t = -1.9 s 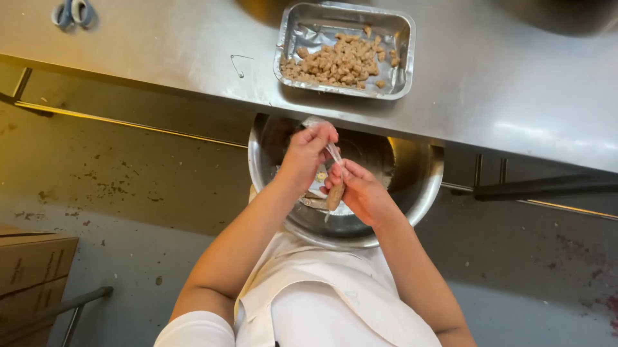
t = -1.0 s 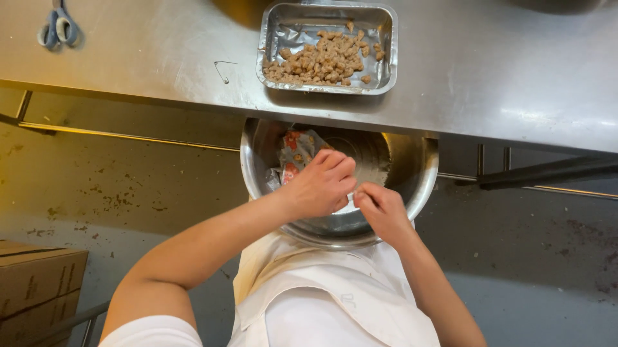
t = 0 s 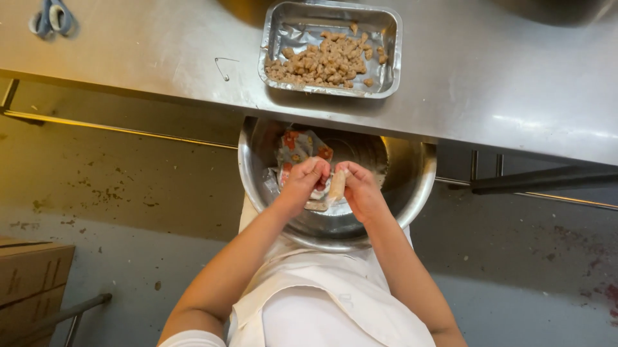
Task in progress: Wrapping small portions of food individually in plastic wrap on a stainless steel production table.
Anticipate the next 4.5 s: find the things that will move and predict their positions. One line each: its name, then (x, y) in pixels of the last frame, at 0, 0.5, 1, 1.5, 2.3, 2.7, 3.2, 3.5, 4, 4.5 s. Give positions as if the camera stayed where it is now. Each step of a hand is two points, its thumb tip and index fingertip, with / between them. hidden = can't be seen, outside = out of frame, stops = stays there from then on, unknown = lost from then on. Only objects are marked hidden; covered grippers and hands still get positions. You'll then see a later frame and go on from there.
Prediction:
floral cloth: (300, 149) (300, 149) (300, 149) (300, 149) (326, 177) (287, 150) stops
plastic-wrapped food portion: (336, 188) (335, 179) (334, 202) (344, 209) (337, 176) (330, 179) hidden hidden hidden hidden
plastic-wrapped food portion: hidden hidden hidden hidden hidden hidden (304, 201) (321, 190) (327, 212) (344, 197)
left hand: (325, 162)/(328, 175) (331, 178)/(331, 178) (332, 202)/(330, 199) (322, 164)/(325, 160) (339, 169)/(339, 165) (325, 173)/(312, 137) (308, 85)/(317, 61) (321, 185)/(315, 184) (285, 129)/(290, 135) (342, 193)/(338, 190)
right hand: (342, 168)/(336, 171) (336, 180)/(333, 179) (332, 203)/(337, 200) (345, 191)/(338, 192) (335, 178)/(332, 177) (338, 166)/(331, 159) (300, 213)/(305, 211) (330, 172)/(330, 175) (328, 193)/(320, 200) (347, 196)/(345, 199)

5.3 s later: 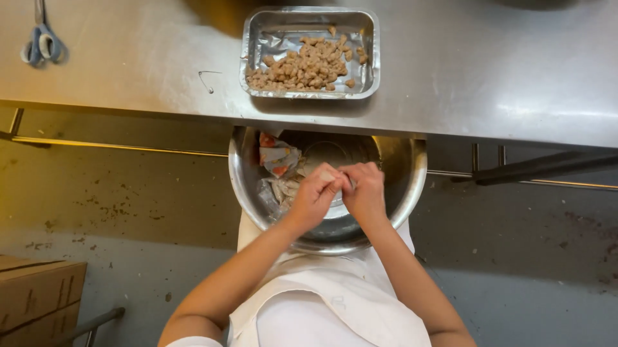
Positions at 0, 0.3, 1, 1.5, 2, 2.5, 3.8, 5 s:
floral cloth: (278, 155) (278, 155) (278, 155) (278, 155) (323, 192) (353, 174) (357, 166) (357, 166)
plastic-wrapped food portion: (338, 179) (323, 181) (327, 188) (329, 191) (350, 193) (363, 191) hidden hidden
plastic-wrapped food portion: hidden hidden hidden hidden hidden hidden (326, 168) (331, 202)
left hand: (345, 181)/(350, 189) (323, 169)/(325, 174) (326, 196)/(324, 193) (323, 190)/(325, 188) (330, 179)/(328, 166) (351, 163)/(350, 163) (326, 179)/(316, 156) (325, 193)/(334, 178)
right hand: (339, 174)/(338, 176) (339, 172)/(337, 176) (331, 187)/(329, 181) (331, 193)/(326, 189) (353, 184)/(344, 189) (368, 179)/(359, 178) (327, 167)/(332, 163) (333, 188)/(327, 199)

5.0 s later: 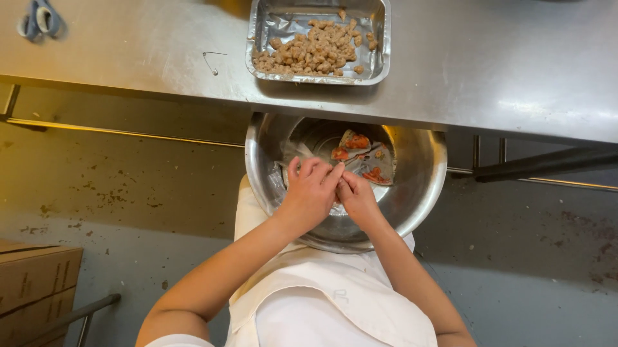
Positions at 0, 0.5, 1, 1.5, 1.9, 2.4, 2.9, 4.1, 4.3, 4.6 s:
floral cloth: (365, 157) (365, 157) (365, 157) (365, 157) (365, 157) (365, 157) (369, 153) (287, 147) stops
plastic-wrapped food portion: (338, 191) (406, 193) (345, 167) (333, 192) (333, 184) (351, 197) (376, 192) outside hidden hidden
plastic-wrapped food portion: hidden hidden hidden hidden hidden hidden hidden hidden (330, 166) (340, 190)
left hand: (332, 181)/(342, 166) (318, 94)/(316, 94) (348, 170)/(355, 182) (338, 173)/(340, 168) (332, 180)/(335, 180) (347, 194)/(347, 192) (355, 155)/(360, 139) (282, 10)/outside (331, 162)/(321, 168) (326, 130)/(334, 138)
right hand: (340, 177)/(334, 189) (407, 191)/(399, 203) (342, 168)/(343, 167) (339, 177)/(338, 169) (337, 183)/(336, 181) (351, 198)/(353, 194) (382, 177)/(376, 173) (326, 176)/(327, 176) (340, 150)/(338, 149) (337, 162)/(328, 167)

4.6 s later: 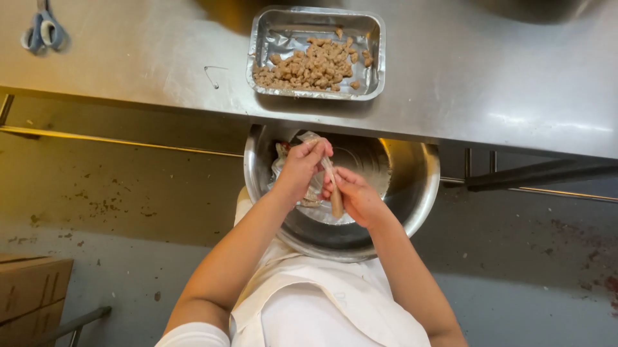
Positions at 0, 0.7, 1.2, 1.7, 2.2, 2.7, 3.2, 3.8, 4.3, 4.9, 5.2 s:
floral cloth: (282, 159) (282, 159) (282, 159) (282, 159) (282, 159) (282, 159) (302, 164) (364, 184) (343, 164) stops
plastic-wrapped food portion: (336, 201) (342, 199) (394, 192) (336, 191) (332, 183) (334, 197) (346, 208) (392, 196) hidden hidden hidden
plastic-wrapped food portion: hidden hidden hidden hidden hidden hidden hidden hidden (288, 191) (325, 197) (330, 202)
left hand: (323, 144)/(331, 151) (335, 200)/(331, 197) (305, 106)/(308, 76) (323, 166)/(327, 172) (331, 182)/(330, 185) (332, 194)/(332, 195) (298, 176)/(299, 169) (373, 171)/(372, 145) (274, 52)/outside (312, 133)/(318, 146) (289, 132)/(292, 129)
right hand: (333, 175)/(324, 179) (345, 202)/(345, 209) (396, 185)/(390, 191) (343, 173)/(338, 176) (334, 185)/(333, 180) (336, 199)/(336, 193) (347, 191)/(341, 190) (399, 184)/(391, 181) (291, 191)/(294, 178) (328, 173)/(322, 177) (331, 182)/(324, 190)

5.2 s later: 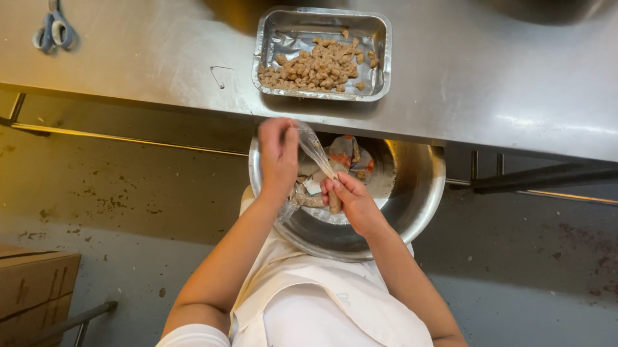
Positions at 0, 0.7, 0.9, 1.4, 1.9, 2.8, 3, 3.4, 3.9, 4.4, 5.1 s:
floral cloth: (346, 159) (346, 159) (346, 159) (346, 159) (346, 159) (346, 159) (346, 159) (356, 179) (348, 171) (310, 163) (310, 163)
plastic-wrapped food portion: (334, 200) (397, 200) (412, 203) (328, 169) (336, 181) (343, 202) (355, 206) (364, 202) (378, 183) hidden hidden
plastic-wrapped food portion: hidden hidden hidden hidden hidden hidden hidden hidden hidden (294, 183) (331, 192)
left hand: (293, 128)/(297, 125) (336, 137)/(329, 139) (301, 94)/(313, 67) (330, 182)/(336, 184) (332, 182)/(333, 184) (342, 202)/(339, 202) (352, 185)/(352, 182) (352, 188)/(351, 176) (338, 166)/(338, 149) (258, 41)/outside (334, 146)/(345, 159)
right hand: (335, 179)/(328, 188) (393, 199)/(387, 204) (420, 187)/(404, 195) (344, 163)/(339, 162) (337, 181)/(336, 180) (346, 202)/(343, 199) (357, 192)/(348, 194) (364, 194)/(360, 195) (381, 174)/(374, 173) (294, 180)/(296, 169) (333, 167)/(328, 169)

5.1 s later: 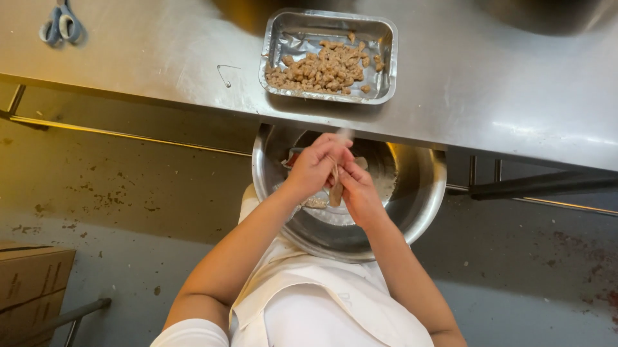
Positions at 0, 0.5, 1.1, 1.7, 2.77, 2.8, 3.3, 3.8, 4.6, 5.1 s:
floral cloth: (297, 159) (297, 159) (297, 159) (297, 159) (297, 159) (297, 159) (321, 174) (377, 187) (346, 157) (346, 157)
plastic-wrapped food portion: (336, 192) (343, 200) (423, 219) (337, 164) (341, 202) (340, 200) (374, 212) (386, 199) hidden hidden
plastic-wrapped food portion: hidden hidden hidden hidden hidden hidden hidden hidden (306, 196) (331, 201)
left hand: (340, 146)/(350, 160) (339, 183)/(354, 168) (320, 99)/(314, 97) (341, 177)/(348, 186) (340, 202)/(338, 199) (340, 202)/(338, 200) (336, 183)/(340, 177) (377, 179)/(379, 176) (310, 157)/(303, 152) (325, 136)/(333, 150)
right hand: (338, 168)/(333, 169) (343, 181)/(334, 187) (427, 206)/(413, 215) (359, 160)/(353, 160) (342, 203)/(344, 198) (342, 203)/(342, 197) (380, 195)/(373, 196) (378, 200)/(377, 196) (308, 197)/(309, 196) (333, 172)/(326, 180)

